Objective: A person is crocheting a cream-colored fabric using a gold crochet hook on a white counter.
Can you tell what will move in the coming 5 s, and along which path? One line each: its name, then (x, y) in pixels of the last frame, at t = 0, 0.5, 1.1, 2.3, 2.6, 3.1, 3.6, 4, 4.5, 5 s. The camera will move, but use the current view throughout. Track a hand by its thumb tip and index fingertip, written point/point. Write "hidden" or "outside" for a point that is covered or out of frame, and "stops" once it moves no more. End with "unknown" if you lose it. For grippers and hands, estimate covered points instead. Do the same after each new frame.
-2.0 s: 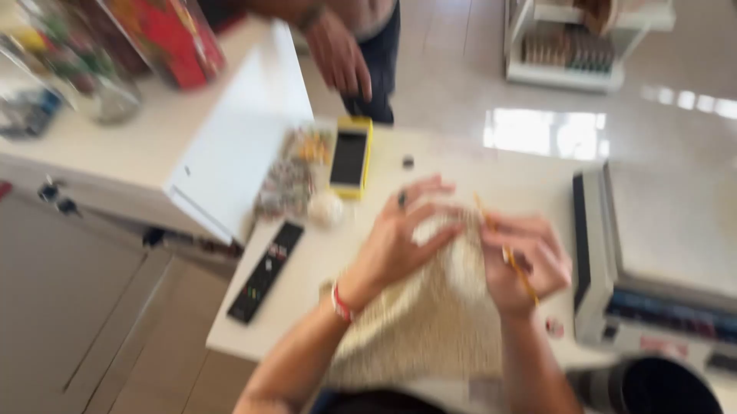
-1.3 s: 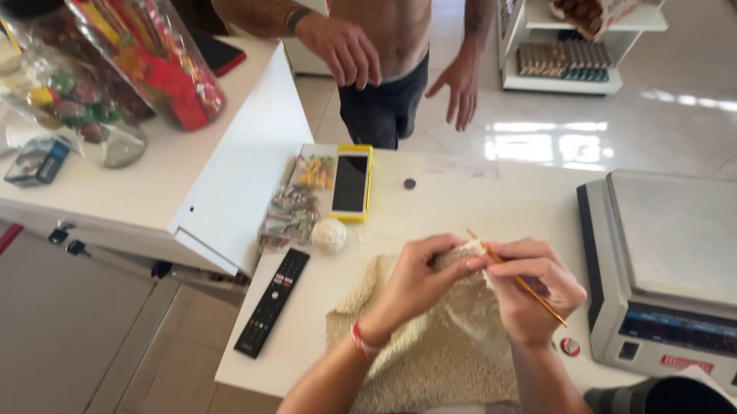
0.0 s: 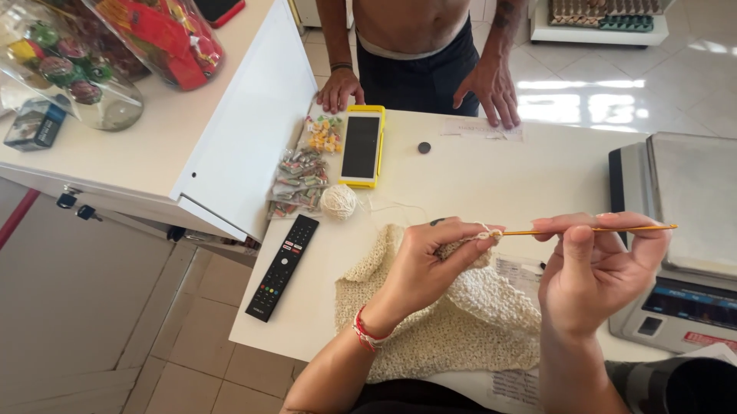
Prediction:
gold crochet hook: (582, 230) (555, 279) (572, 230) (524, 260) (556, 232) (560, 230) (542, 227) (585, 236) (529, 269) (569, 223)
left hand: (490, 246)/(499, 227) (491, 247)/(493, 228) (498, 248)/(506, 234) (489, 243)/(496, 216) (496, 264)/(505, 250) (488, 292)/(509, 295) (492, 278)/(510, 277) (491, 263)/(499, 260) (492, 253)/(489, 247) (484, 256)/(492, 240)
right hand: (582, 227)/(607, 222) (543, 264)/(573, 280) (571, 227)/(591, 223) (513, 255)/(532, 258) (556, 232)/(572, 225) (569, 226)/(574, 214) (549, 215)/(555, 209) (582, 228)/(604, 225) (513, 252)/(530, 262) (569, 214)/(584, 212)

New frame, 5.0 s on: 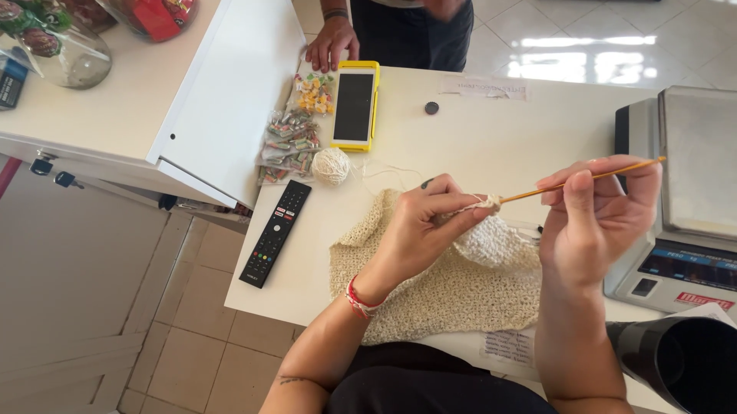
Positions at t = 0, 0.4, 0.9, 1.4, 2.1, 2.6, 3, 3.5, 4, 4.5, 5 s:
gold crochet hook: (578, 181) (557, 196) (514, 213) (536, 191) (559, 190) (536, 235) (546, 236) (524, 199) (567, 185) (520, 232) (542, 191)
left hand: (485, 217)/(494, 200) (481, 202)/(487, 176) (485, 208)/(492, 192) (475, 267)/(489, 274) (487, 231)/(483, 233) (484, 222)/(468, 231) (484, 221)/(468, 233) (481, 216)/(491, 197) (473, 213)/(483, 196) (470, 204)/(475, 182) (479, 246)/(478, 254)
right hand: (579, 171)/(595, 169) (554, 186)/(572, 193) (503, 203)/(546, 215) (546, 180)/(549, 167) (561, 174)/(576, 178) (524, 227)/(548, 234) (532, 225)/(559, 236) (518, 194)/(542, 204) (570, 172)/(585, 173) (503, 218)/(517, 231) (550, 182)/(553, 175)

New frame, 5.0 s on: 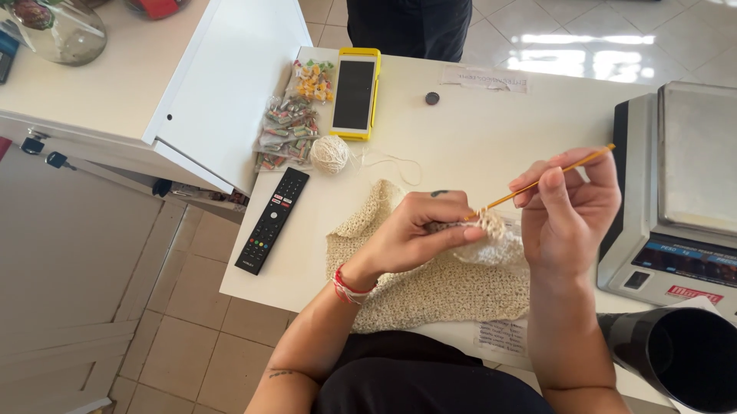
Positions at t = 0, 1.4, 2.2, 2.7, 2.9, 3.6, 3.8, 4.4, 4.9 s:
gold crochet hook: (544, 181) (516, 215) (535, 154) (502, 202) (493, 188) (516, 192) (510, 184) (492, 186) (543, 176)
left hand: (480, 234)/(479, 242) (473, 192)/(463, 204) (457, 188)/(465, 176) (456, 185)/(455, 174) (458, 193)/(462, 182) (448, 259)/(451, 267) (460, 235)/(454, 245) (475, 216)/(465, 206) (468, 208)/(472, 198)
right hand: (552, 171)/(555, 164) (488, 197)/(512, 218) (544, 140)/(551, 146) (493, 191)/(508, 200) (490, 187)/(503, 194) (528, 173)/(532, 166) (517, 169)/(524, 174) (498, 184)/(529, 179) (553, 167)/(574, 151)

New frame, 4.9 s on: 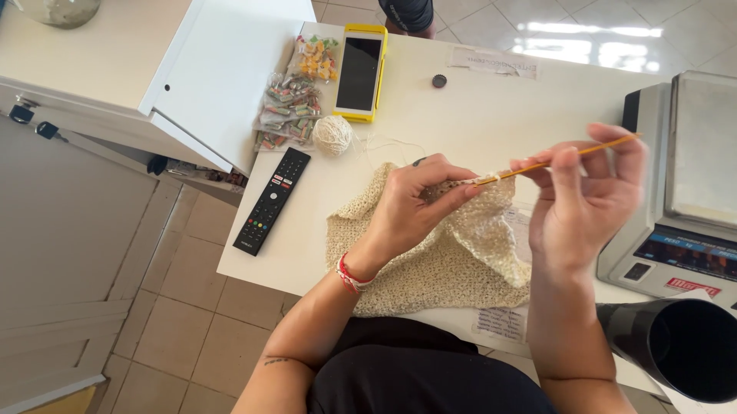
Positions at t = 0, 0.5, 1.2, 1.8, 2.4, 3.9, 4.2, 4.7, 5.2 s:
gold crochet hook: (555, 160) (553, 202) (553, 208) (557, 161) (548, 199) (491, 174) (496, 174) (568, 163) (564, 185)
left hand: (476, 192)/(480, 181) (477, 185)/(475, 176) (477, 182)/(478, 166) (476, 185)/(478, 182) (471, 180)/(477, 164) (472, 209)/(461, 211) (480, 200)/(466, 196) (467, 187)/(475, 185) (468, 189)/(476, 175)
right hand: (567, 151)/(589, 135) (546, 194)/(588, 209) (548, 198)/(590, 221) (567, 156)/(590, 154) (549, 194)/(580, 200) (513, 157)/(503, 165) (503, 181)/(513, 169) (584, 157)/(583, 151) (564, 183)/(573, 180)

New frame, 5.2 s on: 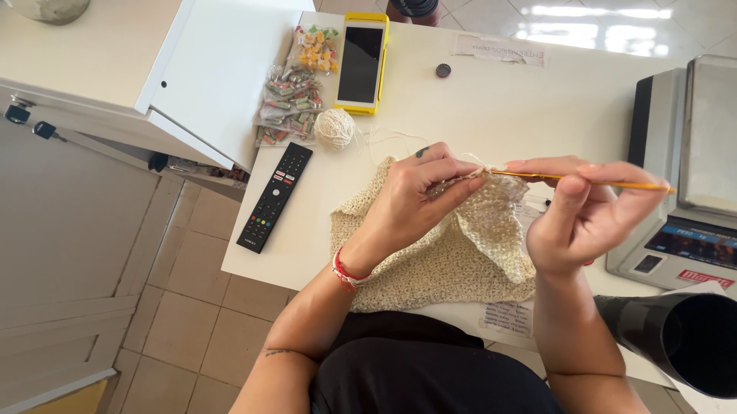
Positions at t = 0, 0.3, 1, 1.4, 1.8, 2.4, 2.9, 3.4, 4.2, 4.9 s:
gold crochet hook: (580, 181) (563, 197) (532, 189) (544, 178) (592, 173) (535, 206) (550, 175) (535, 170) (560, 160) (537, 165)
cream crocheted fabric: (438, 244) (438, 244) (443, 238) (442, 246) (448, 246) (439, 242) (438, 249) (430, 258) (438, 244) (437, 243)
left hand: (478, 185)/(486, 170) (475, 183)/(482, 166) (471, 183)/(475, 164) (483, 189)/(482, 177) (477, 193)/(484, 184) (476, 183)/(482, 162) (473, 211)/(481, 196) (461, 231)/(471, 230) (479, 196)/(470, 188) (468, 187)/(478, 168)
right hand: (580, 178)/(590, 175) (550, 193)/(574, 193) (523, 186)/(530, 187) (531, 179)/(546, 173) (582, 172)/(606, 166) (521, 202)/(537, 209) (546, 178)/(570, 168) (541, 165)/(552, 145) (568, 156)/(584, 149) (537, 159)/(565, 163)

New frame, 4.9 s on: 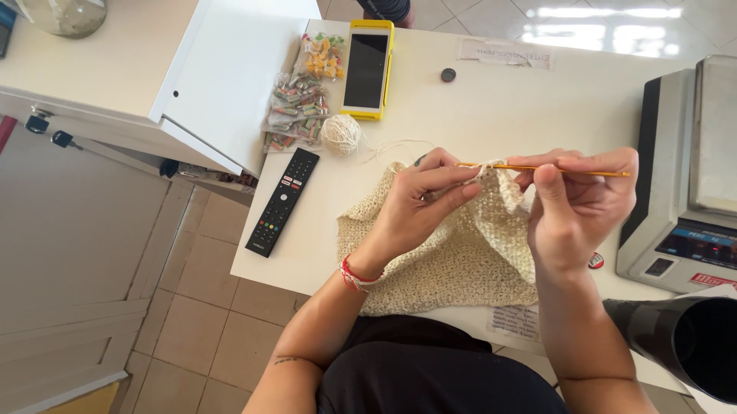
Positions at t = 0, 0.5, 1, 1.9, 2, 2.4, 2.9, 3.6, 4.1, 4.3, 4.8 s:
gold crochet hook: (544, 169) (582, 164) (547, 214) (556, 172) (556, 172) (513, 165) (554, 158) (518, 196) (539, 177) (541, 180) (488, 194)
left hand: (474, 191)/(484, 172) (480, 193)/(489, 180) (484, 193)/(485, 177) (470, 235)/(482, 234) (469, 237)/(483, 236) (480, 200)/(483, 197) (487, 212)/(477, 196) (471, 190)/(464, 178) (463, 180)/(462, 173) (466, 181)/(464, 171) (463, 177)/(458, 169)
right hand: (543, 163)/(571, 167) (587, 153)/(602, 148) (533, 208)/(554, 214) (567, 167)/(581, 139) (564, 161)/(576, 140) (525, 150)/(525, 162) (561, 150)/(568, 154) (500, 185)/(518, 196) (539, 162)/(553, 168) (536, 168)/(553, 176) (473, 181)/(484, 193)

